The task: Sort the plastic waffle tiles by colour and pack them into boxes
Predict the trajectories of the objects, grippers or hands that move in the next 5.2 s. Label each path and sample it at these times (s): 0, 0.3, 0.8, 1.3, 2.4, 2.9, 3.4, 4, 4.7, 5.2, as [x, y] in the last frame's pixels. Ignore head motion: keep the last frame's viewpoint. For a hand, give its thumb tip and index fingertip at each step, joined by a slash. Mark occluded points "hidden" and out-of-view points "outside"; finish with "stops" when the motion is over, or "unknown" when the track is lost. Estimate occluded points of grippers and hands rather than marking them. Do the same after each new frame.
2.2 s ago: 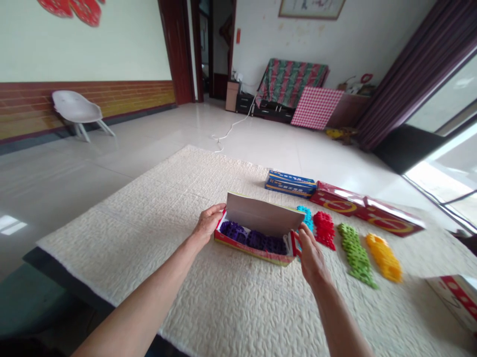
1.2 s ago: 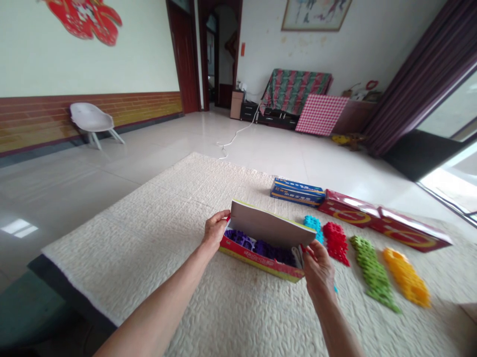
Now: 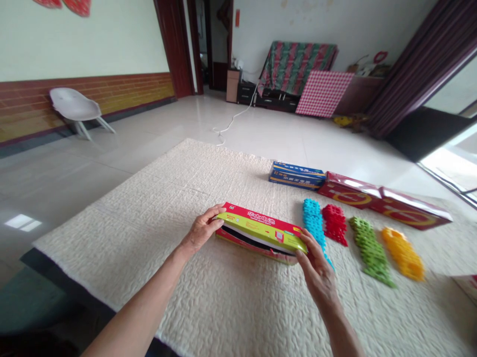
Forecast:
red and yellow-green cardboard box: [260, 234] [261, 235] [261, 232] [253, 202] [235, 166] [236, 161] stops
blue cardboard box: [297, 176] [297, 176] [297, 176] [297, 176] [297, 176] [297, 176] [295, 175] [272, 196] [269, 202] [270, 202]
left hand: [223, 222]/[226, 212] [224, 224]/[226, 220] [225, 220]/[228, 216] [222, 189]/[220, 186] [225, 186]/[222, 183] [228, 189]/[228, 188] [229, 190]/[229, 190] [237, 186]/[238, 186] [246, 190]/[245, 184] [250, 194]/[248, 184]
right hand: [299, 251]/[300, 236] [299, 251]/[299, 240] [298, 250]/[295, 244] [281, 213]/[280, 208] [255, 176]/[257, 166] [271, 174]/[272, 159] [303, 180]/[295, 165] [286, 204]/[275, 183] [291, 211]/[279, 196] [293, 198]/[288, 194]

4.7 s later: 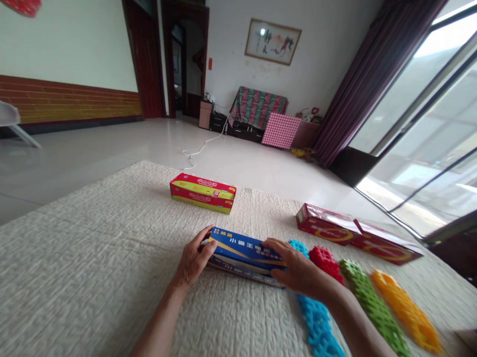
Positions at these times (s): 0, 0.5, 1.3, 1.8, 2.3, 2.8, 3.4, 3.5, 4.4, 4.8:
left hand: [214, 240]/[214, 227] [220, 247]/[218, 227] [219, 246]/[216, 227] [220, 247]/[216, 224] [222, 249]/[216, 223] [223, 250]/[218, 227] [222, 251]/[215, 224] [222, 251]/[215, 224] [202, 235]/[205, 226] [211, 239]/[218, 228]
right hand: [278, 268]/[261, 244] [281, 252]/[273, 243] [286, 230]/[287, 225] [287, 223]/[283, 213] [280, 229]/[277, 233] [282, 253]/[281, 251] [299, 269]/[299, 252] [303, 270]/[301, 253] [290, 265]/[288, 265] [293, 269]/[286, 264]

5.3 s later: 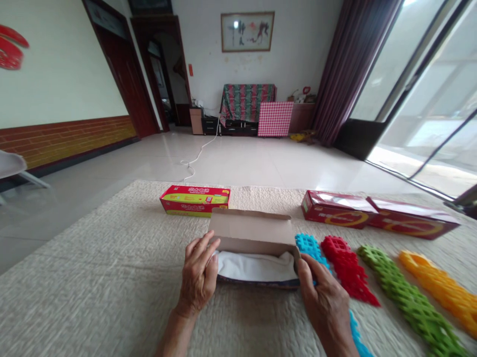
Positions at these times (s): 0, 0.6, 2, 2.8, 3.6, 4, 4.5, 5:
blue waffle tile with opening: hidden hidden hidden [318, 283] [222, 264] [221, 265] [227, 266] [227, 264]
left hand: [213, 256]/[222, 241] [211, 257]/[218, 243] [212, 256]/[219, 244] [206, 255]/[215, 241] [202, 253]/[213, 240] [205, 255]/[214, 240] [219, 259]/[226, 245] [219, 258]/[227, 245]
right hand: [302, 262]/[298, 257] [316, 261]/[306, 261] [351, 351]/[368, 337] [308, 281]/[320, 263] [234, 252]/[235, 260] [234, 255]/[234, 270] [236, 256]/[234, 269] unknown

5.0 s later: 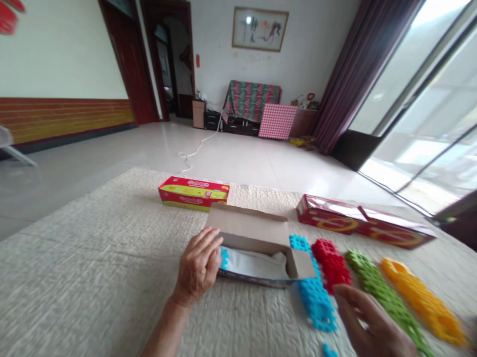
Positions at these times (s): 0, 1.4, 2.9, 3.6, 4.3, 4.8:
blue waffle tile with opening: [322, 315] [245, 255] [243, 263] stops
solid blue waffle tile: [315, 296] [315, 296] [317, 295] [265, 265] [264, 268] [263, 269]

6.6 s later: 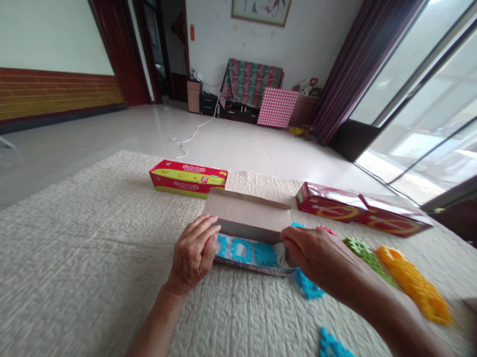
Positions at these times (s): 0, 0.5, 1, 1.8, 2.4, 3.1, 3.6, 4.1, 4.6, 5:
blue waffle tile with opening: [311, 288] [311, 288] [339, 277] [216, 243] [220, 245] stops
solid blue waffle tile: hidden hidden [310, 277] [310, 277] [310, 277] [316, 289] [313, 300] [319, 316] [332, 262] [250, 246]
left hand: [213, 239]/[222, 228] [212, 239]/[223, 228] [208, 238]/[219, 226] [202, 237]/[212, 220] [207, 238]/[216, 222] stops
right hand: [293, 242]/[294, 255] [319, 280]/[311, 270] [345, 272]/[341, 262] [225, 233]/[224, 235] [325, 269]/[319, 260] [326, 281]/[319, 282] [325, 316]/[319, 302] [315, 315]/[325, 311] [332, 274]/[340, 260] [251, 256]/[246, 241]

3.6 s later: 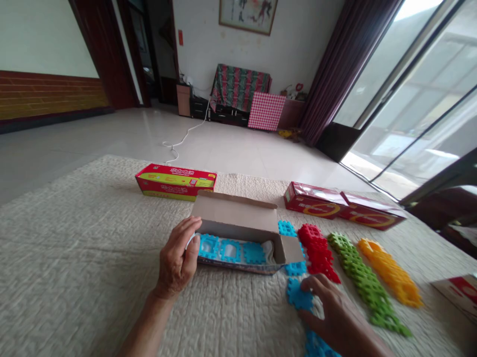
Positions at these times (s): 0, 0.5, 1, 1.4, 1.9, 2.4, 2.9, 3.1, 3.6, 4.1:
solid blue waffle tile: [300, 294] [306, 309] [314, 255] [238, 245] [231, 251] stops
blue waffle tile with window grid: [296, 268] [296, 268] [296, 268] [296, 268] [296, 268] [298, 266] [302, 272] [300, 295] [308, 301] [262, 245]
right hand: [311, 308]/[306, 295] [302, 308]/[311, 304] [313, 266]/[321, 252] [239, 255]/[234, 241] [303, 251]/[302, 247] [289, 261]/[299, 247] [296, 268]/[304, 257] [296, 291]/[300, 278] [311, 308]/[302, 282] [263, 254]/[258, 236]

